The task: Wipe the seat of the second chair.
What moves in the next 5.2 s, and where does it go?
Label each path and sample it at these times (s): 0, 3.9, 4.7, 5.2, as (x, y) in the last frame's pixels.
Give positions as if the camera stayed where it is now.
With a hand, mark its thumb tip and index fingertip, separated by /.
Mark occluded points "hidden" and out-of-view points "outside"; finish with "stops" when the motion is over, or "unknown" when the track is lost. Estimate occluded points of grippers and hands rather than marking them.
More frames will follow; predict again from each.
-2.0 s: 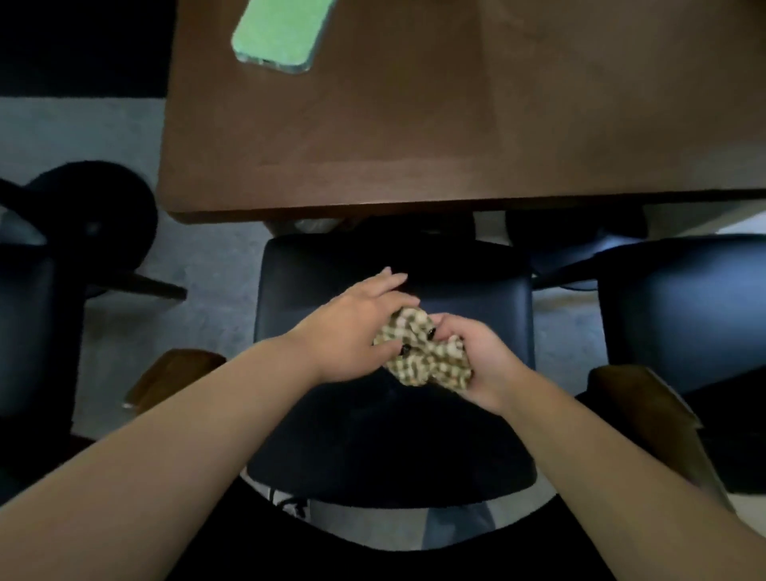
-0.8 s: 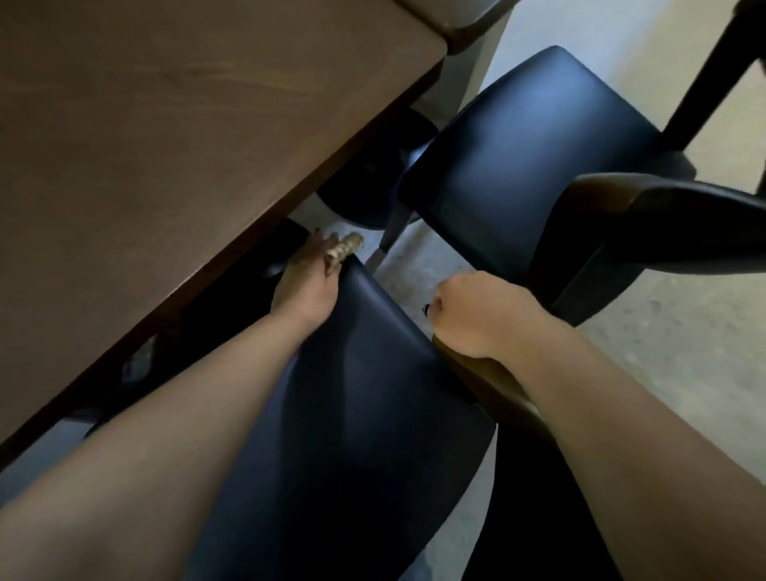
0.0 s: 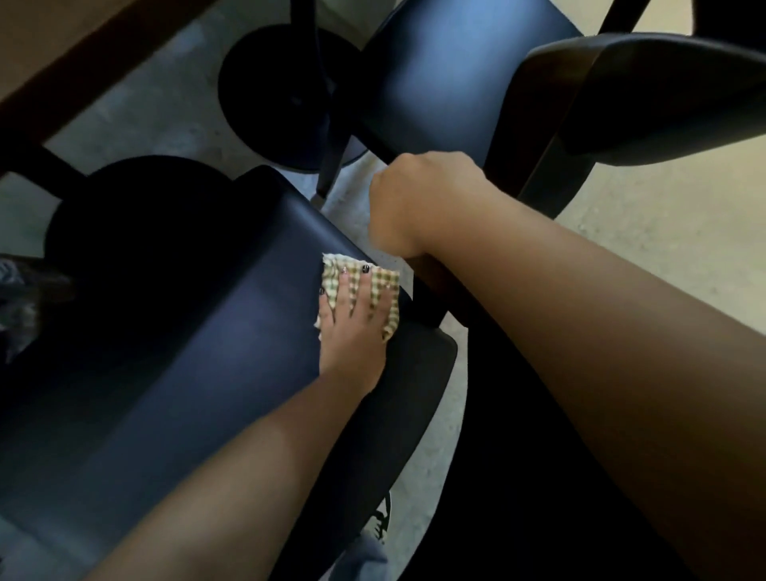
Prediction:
green and beige checkered cloth: (359, 291) (406, 426) (411, 404) (309, 522)
left hand: (375, 330)/(384, 280) (373, 465)/(396, 420) (161, 514)/(184, 400) (164, 512)/(184, 396)
right hand: (386, 198)/(384, 205) (329, 320)/(338, 310) (368, 412)/(420, 387) (282, 521)/(318, 508)

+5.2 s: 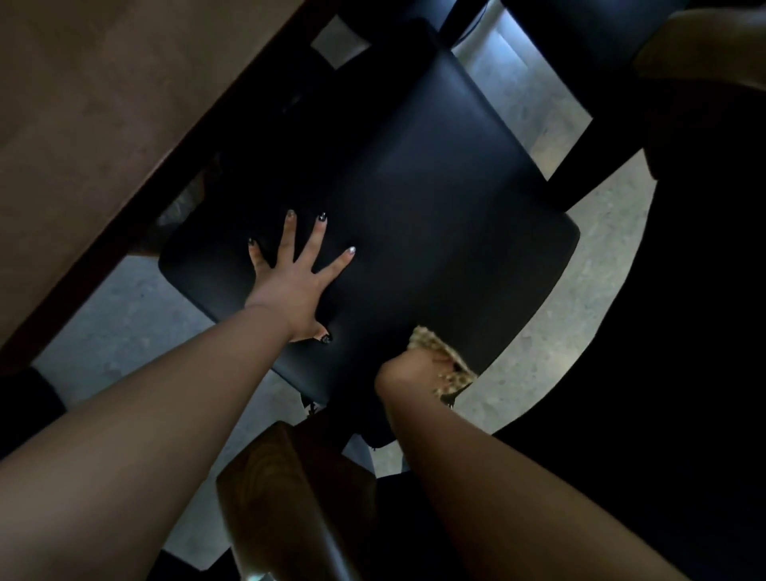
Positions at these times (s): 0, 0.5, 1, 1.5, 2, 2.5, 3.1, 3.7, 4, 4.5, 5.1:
green and beige checkered cloth: (443, 363) (504, 205) (379, 310) (367, 316) (461, 208) (463, 217) (357, 340) (382, 196) (332, 323) (396, 114) (503, 173)
left hand: (332, 337)/(349, 245) (333, 342)/(316, 219) (335, 343)/(320, 219) (333, 343)/(320, 220) (337, 344)/(320, 219) (336, 342)/(317, 219) (336, 343)/(319, 219) (335, 339)/(316, 219) (331, 331)/(313, 217) (335, 338)/(291, 218) (334, 343)/(293, 220)
right hand: (423, 358)/(446, 355) (500, 246)/(518, 192) (357, 360)/(358, 308) (368, 334)/(390, 302) (467, 216)/(482, 205) (459, 219)/(469, 191) (372, 341)/(365, 320) (396, 217)/(389, 182) (351, 326)/(342, 303) (405, 151)/(407, 114) (503, 188)/(522, 162)

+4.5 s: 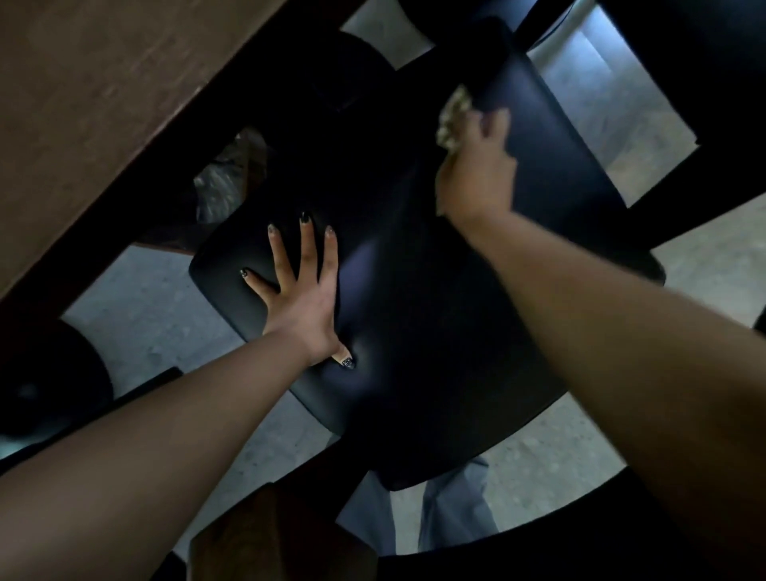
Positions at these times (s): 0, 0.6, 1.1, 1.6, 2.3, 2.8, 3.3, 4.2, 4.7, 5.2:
green and beige checkered cloth: (454, 122) (576, 198) (390, 327) (571, 146) (554, 106) (512, 57) (346, 233) (518, 368) (437, 330) (359, 293)
right hand: (459, 165)/(466, 123) (574, 215)/(602, 186) (387, 361)/(386, 326) (578, 143)/(605, 128) (584, 113)/(601, 106) (508, 72)/(542, 38) (364, 265)/(355, 210) (488, 382)/(536, 386) unknown

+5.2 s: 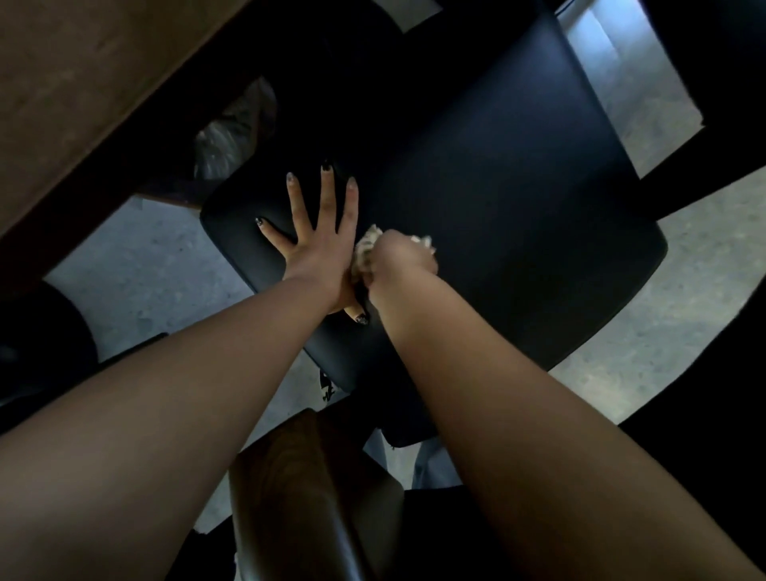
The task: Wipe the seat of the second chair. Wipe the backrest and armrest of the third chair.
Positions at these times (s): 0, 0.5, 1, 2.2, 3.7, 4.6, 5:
green and beige checkered cloth: (373, 252) (493, 163) (536, 86) (423, 226) (407, 226) hidden hidden
left hand: (364, 309)/(346, 184) (368, 326)/(347, 184) (370, 327)/(346, 184) (370, 328)/(346, 185) (365, 324)/(347, 183) unknown
right hand: (381, 237)/(395, 242) (502, 196)/(513, 162) (550, 119)/(555, 93) (461, 242)/(425, 203) (410, 257)/(404, 219) unknown

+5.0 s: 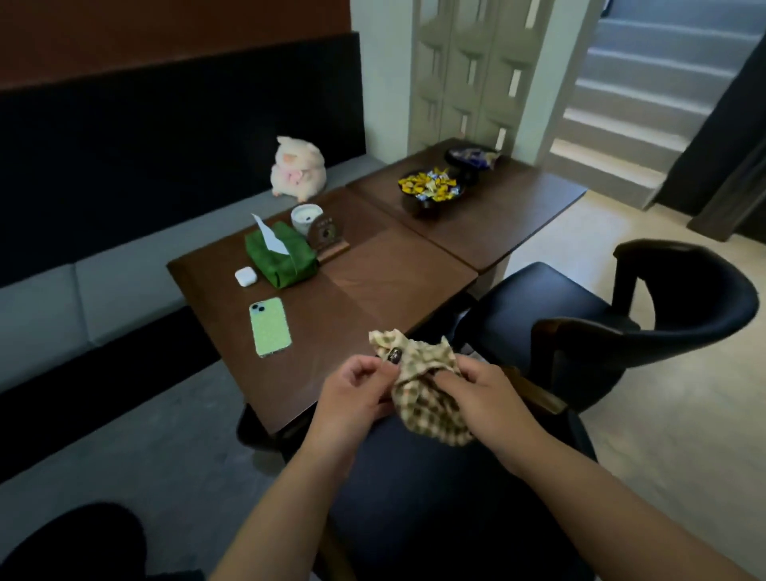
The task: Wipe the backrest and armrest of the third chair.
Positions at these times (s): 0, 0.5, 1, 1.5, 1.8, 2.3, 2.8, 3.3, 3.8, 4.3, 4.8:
green and beige checkered cloth: (421, 386) (528, 541) outside hidden hidden hidden hidden hidden hidden hidden hidden
left hand: (395, 366)/(397, 373) (531, 518)/(453, 454) unknown
right hand: (431, 368)/(416, 371) (539, 466)/(531, 458) outside unknown

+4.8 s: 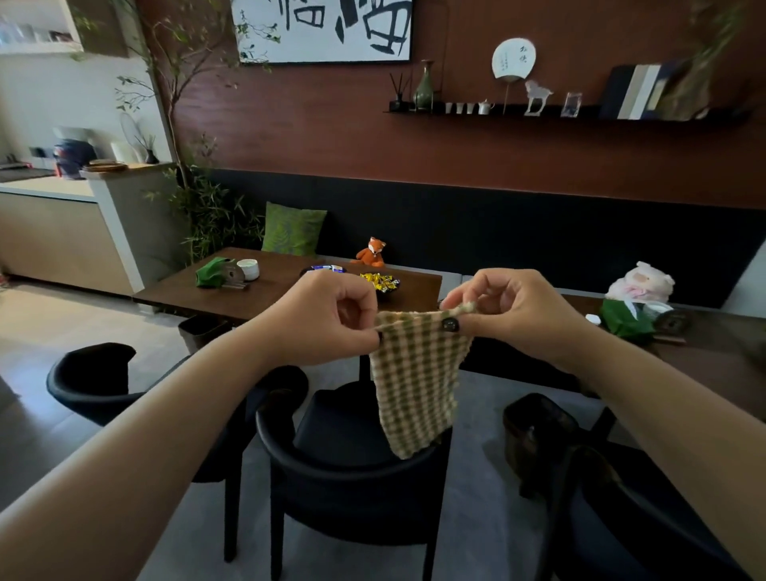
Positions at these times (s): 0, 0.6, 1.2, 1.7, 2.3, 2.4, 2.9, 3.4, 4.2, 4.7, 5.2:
green and beige checkered cloth: (418, 376) (426, 335) (414, 402) (423, 388) (433, 392) (435, 390) (432, 398) (440, 421) (425, 441) (433, 434) (440, 415)
left hand: (370, 335)/(363, 332) (421, 342)/(414, 314) (401, 355)/(382, 343) (406, 362)/(408, 350) (413, 356)/(420, 339) (412, 358)/(423, 342) (407, 377)/(424, 347) (403, 384)/(397, 379) (401, 417)/(406, 415) (412, 430)/(420, 431) (415, 461)/(421, 466)
right hand: (451, 325)/(465, 317) (453, 270)/(469, 263) (437, 365)/(435, 349) (455, 370)/(448, 345) (457, 371)/(451, 344) (459, 378)/(452, 351) (459, 415)/(454, 378) (450, 400)/(461, 407) (427, 443)/(427, 438) (421, 440)/(440, 424) (421, 420)/(428, 425)

